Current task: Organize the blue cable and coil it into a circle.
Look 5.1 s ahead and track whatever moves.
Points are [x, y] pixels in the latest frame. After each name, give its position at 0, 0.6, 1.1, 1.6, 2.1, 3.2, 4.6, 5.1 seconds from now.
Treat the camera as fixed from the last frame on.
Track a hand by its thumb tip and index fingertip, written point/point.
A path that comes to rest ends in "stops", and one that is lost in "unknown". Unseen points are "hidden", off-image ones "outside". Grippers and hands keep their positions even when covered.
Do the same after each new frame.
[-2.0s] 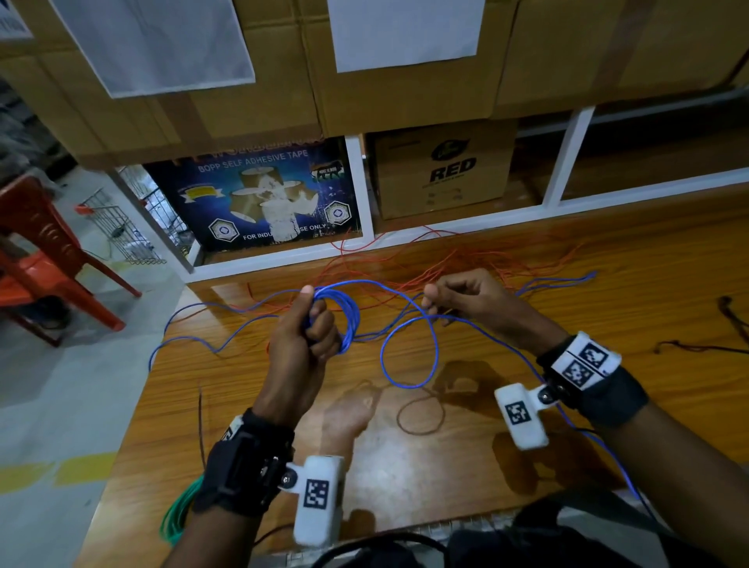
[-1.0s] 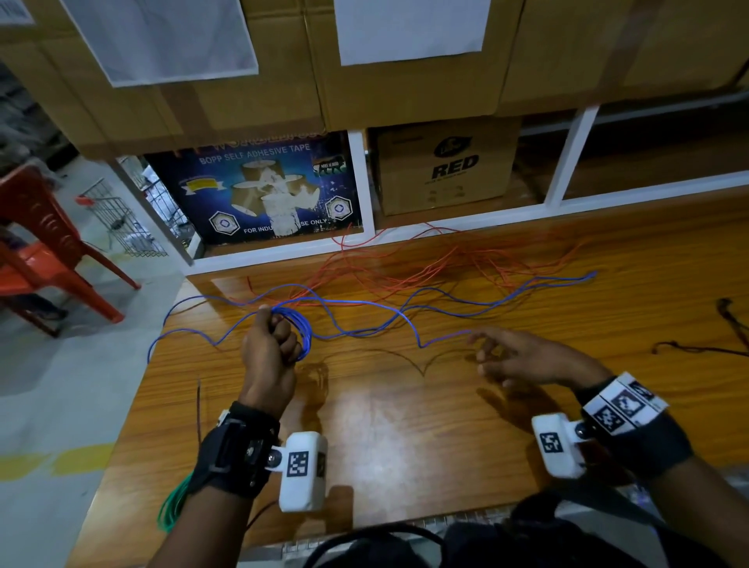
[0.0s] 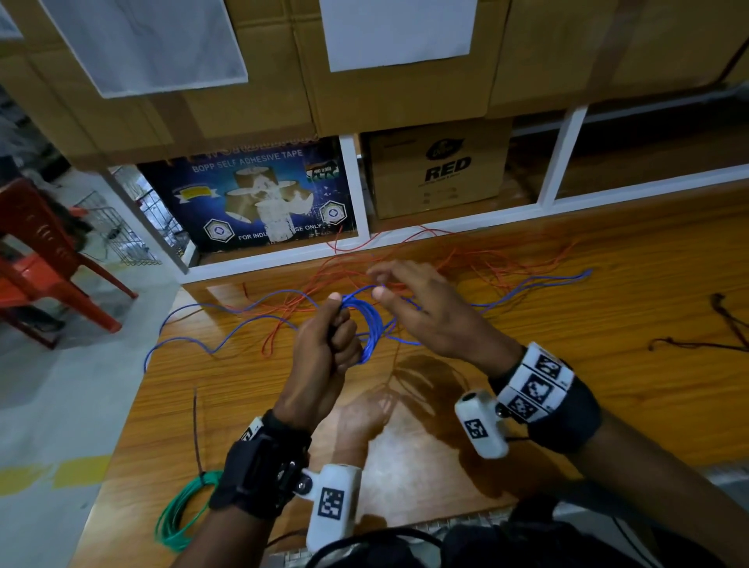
blue cable: [366, 324] [306, 298] [316, 308] [350, 303] [391, 343] [368, 340] [320, 300] [309, 291]
left hand: [339, 297]/[334, 326] [259, 278]/[264, 303] [269, 292]/[286, 311] [333, 296]/[357, 334] [360, 310]/[362, 344] [342, 313]/[342, 336] [282, 278]/[288, 304] [268, 273]/[272, 295]
right hand: [379, 293]/[371, 283] [424, 297]/[412, 293] [410, 334]/[406, 337] [354, 338]/[353, 328] [375, 303]/[381, 309] [376, 312]/[374, 309] [398, 208]/[392, 206] [416, 270]/[407, 260]

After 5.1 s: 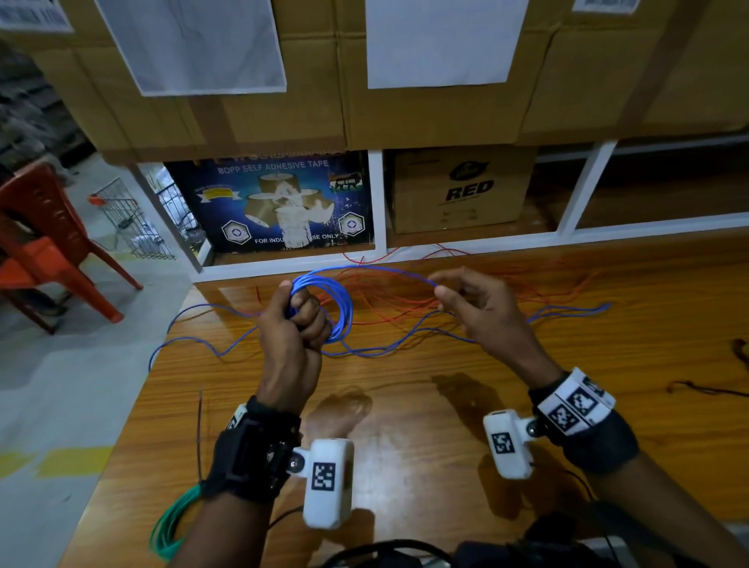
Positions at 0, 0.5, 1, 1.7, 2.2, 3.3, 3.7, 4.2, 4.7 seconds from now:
blue cable: [331, 305] [328, 314] [368, 320] [392, 356] [390, 367] [401, 351] [397, 346] [394, 339] [366, 325]
left hand: [292, 283]/[295, 306] [287, 295]/[301, 312] [341, 307]/[360, 337] [357, 319]/[357, 356] [367, 326]/[362, 370] [386, 326]/[388, 360] [382, 326]/[380, 354] [360, 316]/[363, 340] [317, 301]/[332, 324]
right hand: [440, 292]/[431, 281] [420, 383]/[426, 390] [370, 355]/[366, 354] [398, 316]/[399, 334] [394, 363]/[388, 367] [407, 314]/[424, 362] [414, 318]/[418, 354] [408, 323]/[414, 343] [437, 327]/[426, 308]

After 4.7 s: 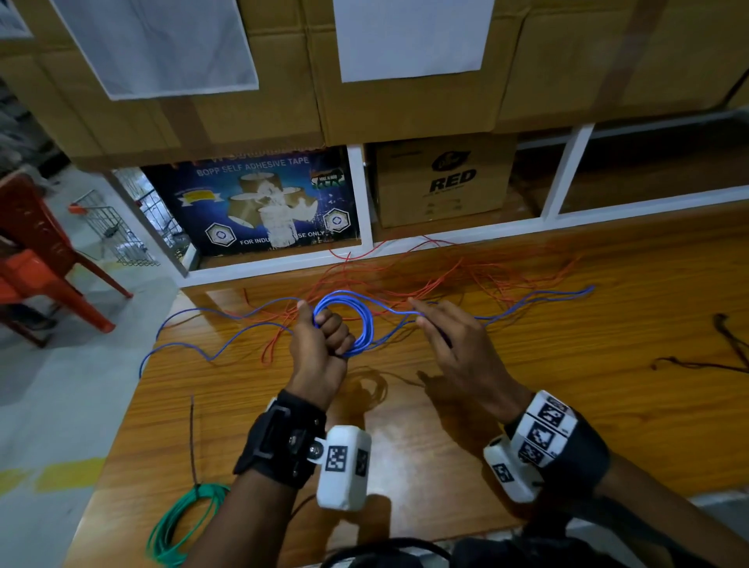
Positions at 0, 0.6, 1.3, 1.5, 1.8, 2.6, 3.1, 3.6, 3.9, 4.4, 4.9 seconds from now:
blue cable: [352, 321] [356, 332] [388, 358] [386, 357] [393, 361] [395, 364] [404, 365] [413, 349] [427, 333] [443, 348] [499, 365]
left hand: [302, 300]/[318, 322] [317, 304]/[319, 329] [366, 315]/[412, 333] [366, 317]/[403, 333] [374, 318]/[399, 332] [375, 320]/[382, 351] [383, 310]/[389, 343] [393, 289]/[413, 338] [376, 272]/[420, 308] [432, 308]/[449, 334] [491, 326]/[497, 352]
right hand: [422, 319]/[411, 301] [387, 378]/[388, 364] [377, 346]/[384, 340] [380, 346]/[385, 344] [388, 333]/[392, 324] [397, 323]/[397, 339] [406, 340]/[390, 305] [426, 324]/[413, 303] [446, 308]/[438, 286] [469, 325]/[459, 303] [519, 340]/[511, 318]

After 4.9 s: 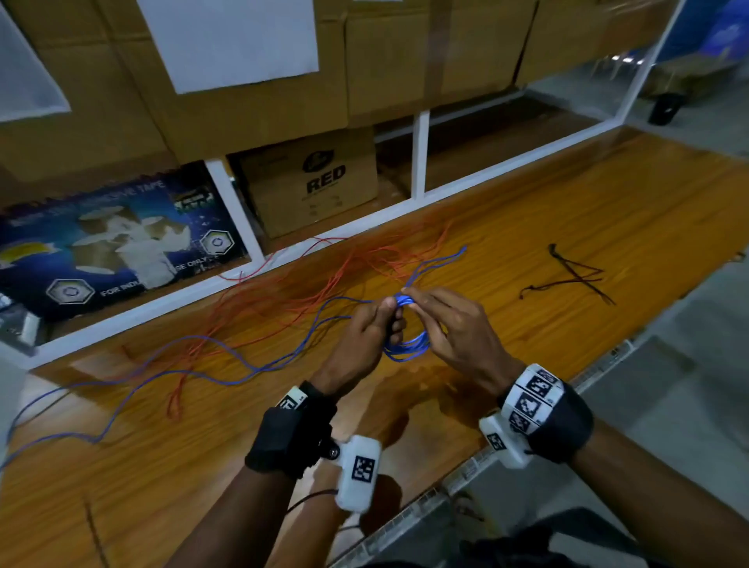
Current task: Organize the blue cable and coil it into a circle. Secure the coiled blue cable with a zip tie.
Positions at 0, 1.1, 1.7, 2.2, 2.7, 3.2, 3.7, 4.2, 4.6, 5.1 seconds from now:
blue cable: [407, 331] [516, 291] [525, 286] [517, 280] [491, 284] [445, 304] [404, 323] [390, 324] [390, 327] [399, 328]
black zip tie: hidden [580, 265] [570, 259] [557, 241] [506, 252] [460, 287] [407, 309] [383, 304] [380, 304] [385, 312]
left hand: [392, 299]/[402, 321] [493, 265]/[499, 285] [504, 261]/[509, 279] [494, 255]/[500, 275] [468, 260]/[476, 280] [419, 278]/[429, 298] [384, 293]/[392, 320] [375, 300]/[383, 322] [374, 302]/[383, 326] [378, 305]/[385, 327]
right hand: [417, 304]/[407, 288] [584, 256]/[583, 261] [573, 249]/[570, 252] [547, 229]/[553, 236] [506, 257]/[502, 255] [465, 292]/[466, 292] [412, 315]/[421, 316] [393, 306]/[402, 317] [391, 316]/[398, 321] [414, 244]/[389, 282]

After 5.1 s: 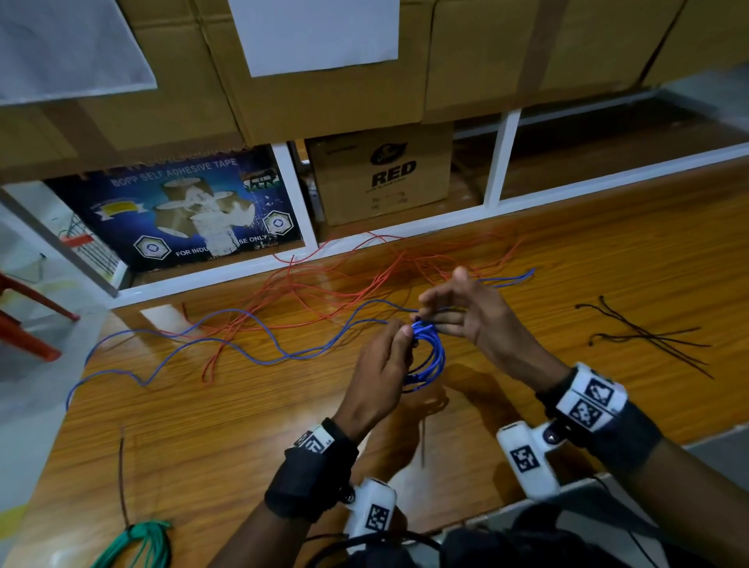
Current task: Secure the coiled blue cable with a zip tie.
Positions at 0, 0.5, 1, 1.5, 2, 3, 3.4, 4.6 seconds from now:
blue cable: [426, 355] [430, 366] [420, 371] [415, 369] [423, 381] [404, 355] stops
black zip tie: [414, 334] [416, 338] [407, 356] [399, 361] [404, 319] [398, 317] [398, 305] [398, 313]
left hand: [407, 325]/[411, 349] [412, 330]/[430, 352] [402, 330]/[409, 357] [387, 331]/[403, 355] [395, 330]/[418, 338] [380, 308]/[395, 336] [377, 305]/[389, 323] [389, 308]/[390, 343]
right hand: [457, 268]/[424, 302] [419, 321]/[412, 317] [404, 323]/[394, 322] [425, 343]/[401, 329] [402, 328]/[404, 290] [412, 304]/[401, 301] [406, 297]/[397, 290] [405, 301]/[392, 299]

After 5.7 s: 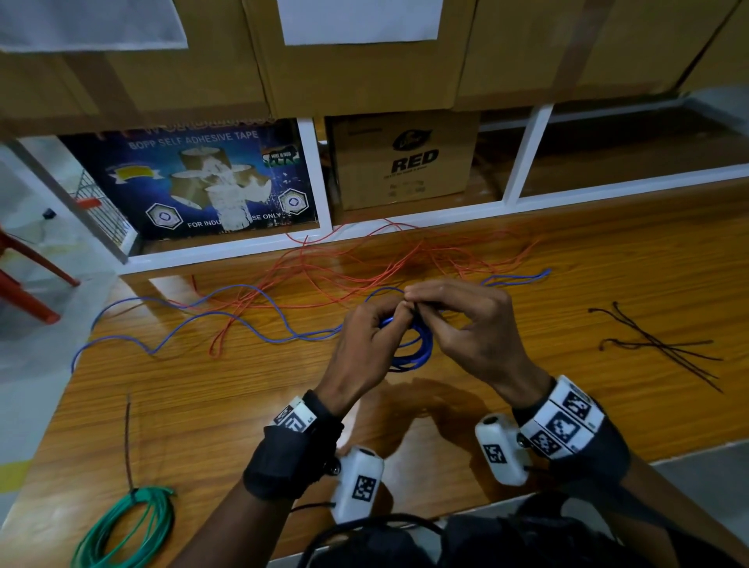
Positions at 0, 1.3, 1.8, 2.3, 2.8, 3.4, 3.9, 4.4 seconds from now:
blue cable: [413, 345] [417, 344] [420, 345] [403, 352] [404, 364] [404, 361] [393, 366] [334, 386]
black zip tie: [412, 308] [407, 300] [412, 305] [394, 302] [400, 303] [400, 305] [391, 314] [325, 337]
left hand: [408, 300]/[416, 327] [405, 304]/[403, 337] [398, 301]/[411, 344] [386, 312]/[388, 339] [392, 324]/[394, 347] [388, 319]/[392, 342] [381, 319]/[385, 346] [320, 343]/[329, 376]
right hand: [419, 304]/[413, 293] [412, 287]/[402, 295] [412, 276]/[414, 288] [395, 299]/[396, 308] [398, 317]/[391, 312] [401, 313]/[393, 305] [392, 319]/[385, 311] [345, 374]/[340, 349]

